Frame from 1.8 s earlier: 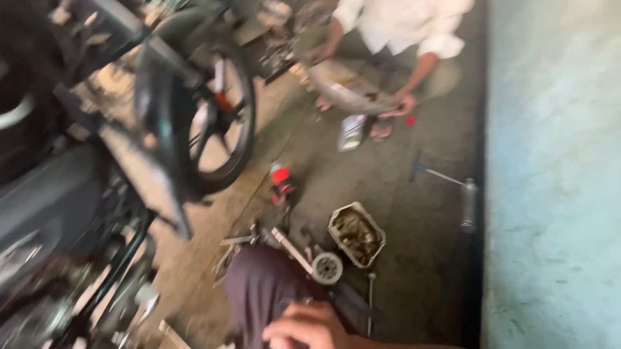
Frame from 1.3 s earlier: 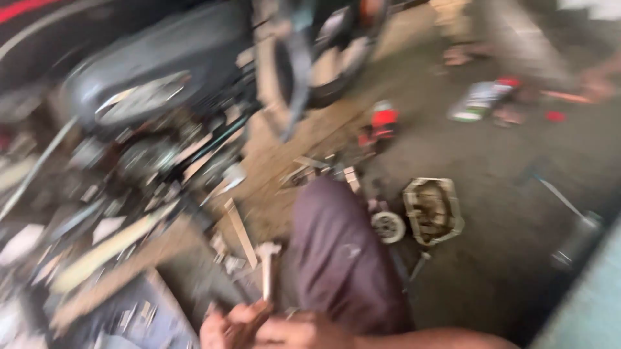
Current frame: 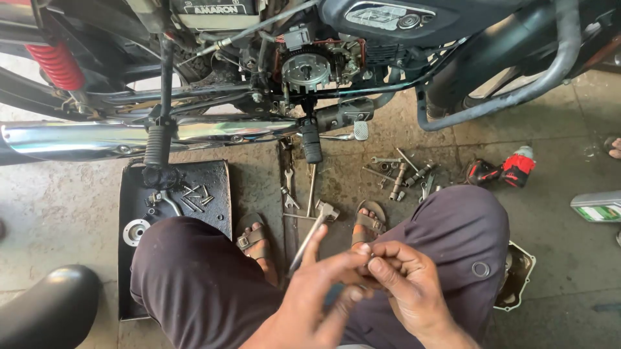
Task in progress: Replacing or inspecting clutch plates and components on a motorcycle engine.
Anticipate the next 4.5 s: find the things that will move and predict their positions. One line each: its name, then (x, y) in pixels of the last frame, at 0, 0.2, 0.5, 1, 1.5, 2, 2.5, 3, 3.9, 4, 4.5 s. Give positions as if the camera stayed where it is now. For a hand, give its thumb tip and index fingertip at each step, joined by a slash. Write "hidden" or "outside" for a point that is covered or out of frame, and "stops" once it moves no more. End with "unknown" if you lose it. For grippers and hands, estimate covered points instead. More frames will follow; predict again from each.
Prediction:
small metal washer: (371, 255) (373, 256) (365, 268) (359, 286) (362, 261) (332, 110) (326, 83) (320, 84) hidden hidden hidden
left hand: (357, 287)/(357, 256) (358, 300)/(370, 269) (352, 282)/(347, 237) (337, 254)/(341, 247) (331, 247)/(333, 244) (295, 109)/(294, 107) (293, 117)/(292, 113) (295, 113)/(296, 111) (293, 116)/(293, 112) (295, 118)/(294, 113) (298, 92)/(296, 87)
right hand: (380, 263)/(369, 255) (383, 260)/(372, 259) (385, 262)/(374, 261) (365, 282)/(368, 274) (372, 267)/(367, 260) (334, 110)/(334, 108) (326, 85)/(327, 78) (324, 85)/(322, 80) (330, 84)/(332, 82) (329, 85)/(330, 83) (325, 94)/(323, 77)

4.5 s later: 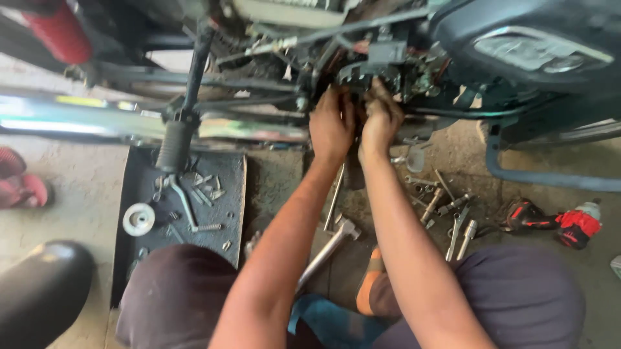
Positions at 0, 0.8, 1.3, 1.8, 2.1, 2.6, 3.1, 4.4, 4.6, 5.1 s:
left hand: (345, 97)/(344, 90) (354, 95)/(350, 73) (353, 89)/(352, 78) (351, 88)/(349, 78) (356, 93)/(353, 72) (354, 82)/(349, 73) (350, 79)/(350, 75) (352, 74)/(355, 74) (356, 76)/(359, 77) (364, 79)/(364, 77)
right hand: (375, 101)/(376, 78) (367, 109)/(368, 82) (364, 108)/(368, 78) (362, 109)/(367, 77) (364, 106)/(368, 76) (370, 101)/(366, 76) (369, 103)/(368, 76) (372, 100)/(371, 73) (372, 99)/(372, 73) (377, 95)/(375, 73)

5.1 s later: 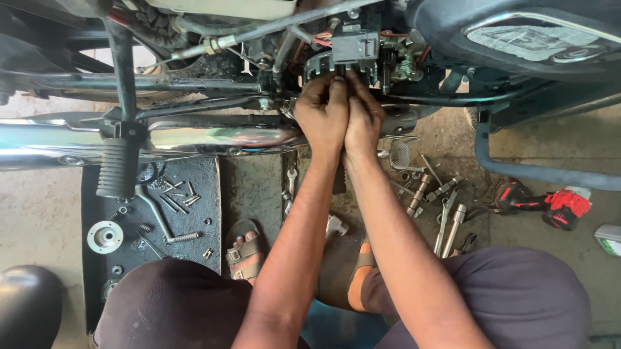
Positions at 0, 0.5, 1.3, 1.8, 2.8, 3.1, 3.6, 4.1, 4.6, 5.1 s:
left hand: (335, 80)/(335, 77) (329, 82)/(327, 70) (329, 84)/(328, 73) (330, 84)/(328, 72) (328, 82)/(325, 71) (329, 81)/(328, 74) (332, 80)/(329, 76) (332, 73)/(328, 76) (328, 69)/(324, 79) (334, 64)/(334, 70)
right hand: (351, 95)/(348, 70) (350, 96)/(349, 68) (348, 99)/(349, 72) (348, 99)/(348, 70) (348, 99)/(349, 70) (348, 99)/(349, 69) (349, 103)/(348, 71) (363, 90)/(345, 67) (348, 135)/(343, 133) outside

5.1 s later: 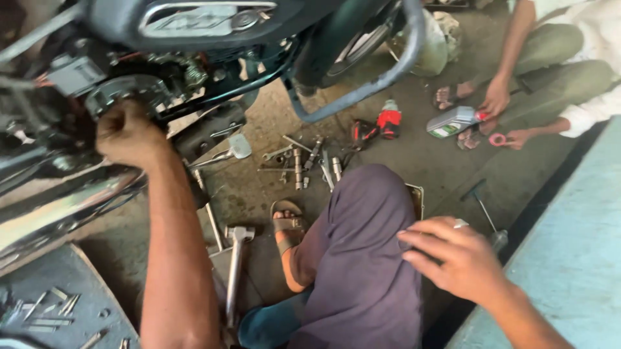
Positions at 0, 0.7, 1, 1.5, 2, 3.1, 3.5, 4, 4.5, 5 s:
thin metal circlip ring: (405, 243) (144, 145) (130, 130) (135, 125) hidden hidden hidden hidden hidden hidden
left hand: (125, 101)/(128, 106) (100, 122)/(107, 127) (102, 124)/(109, 126) (106, 122)/(111, 124) (102, 124)/(108, 126) (100, 126)/(106, 129) (102, 132)/(110, 133) (103, 129)/(112, 131) (102, 130)/(112, 134) (106, 142)/(109, 135)
right hand: (407, 249)/(402, 232) (141, 150)/(138, 141) (131, 133)/(125, 123) (133, 129)/(133, 122) (131, 134)/(127, 122) (130, 136)/(122, 124) (124, 144)/(114, 125) stops

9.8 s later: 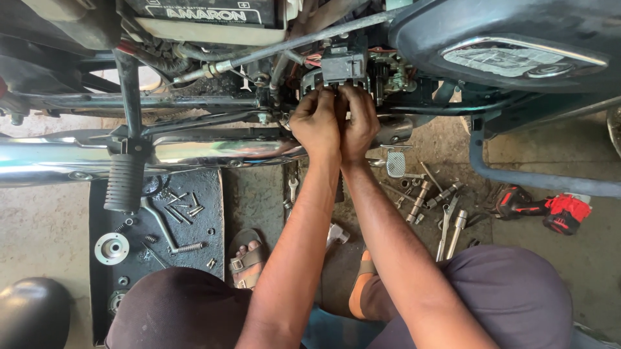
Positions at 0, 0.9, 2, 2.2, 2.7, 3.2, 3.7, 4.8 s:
left hand: (325, 91)/(326, 85) (323, 91)/(325, 83) (324, 90)/(324, 82) (323, 90)/(324, 84) (322, 92)/(323, 88) (320, 95)/(325, 89) (311, 114)/(319, 94) (267, 131)/(266, 133)

